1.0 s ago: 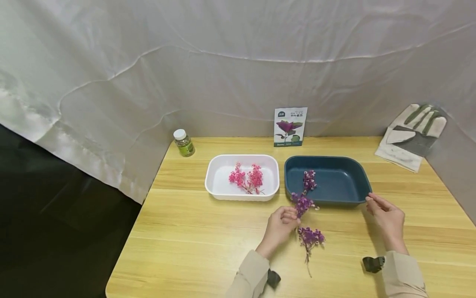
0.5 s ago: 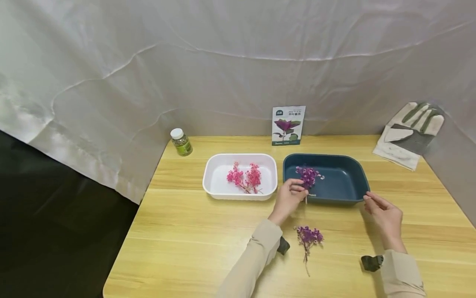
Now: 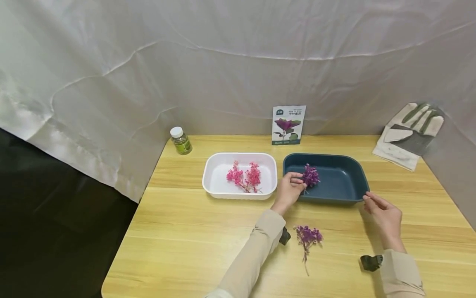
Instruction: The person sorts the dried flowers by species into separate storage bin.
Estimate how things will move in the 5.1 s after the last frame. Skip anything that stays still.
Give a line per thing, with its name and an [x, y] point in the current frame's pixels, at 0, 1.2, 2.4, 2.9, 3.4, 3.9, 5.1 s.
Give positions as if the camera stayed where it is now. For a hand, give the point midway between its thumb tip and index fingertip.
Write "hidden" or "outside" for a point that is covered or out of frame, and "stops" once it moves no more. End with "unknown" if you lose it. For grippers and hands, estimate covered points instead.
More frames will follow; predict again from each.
left hand: [306, 180] [302, 224] [309, 248] [309, 249] [307, 248] [306, 246] [305, 244]

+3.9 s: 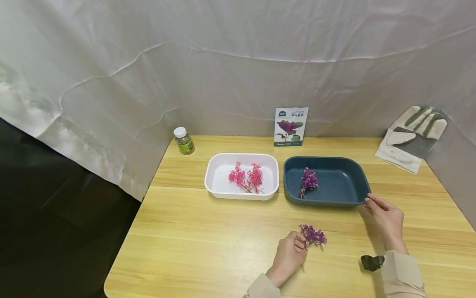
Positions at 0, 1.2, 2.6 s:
purple dried flower sprig: [312, 238] [314, 237] [316, 177]
left hand: [307, 247] [306, 245] [312, 186]

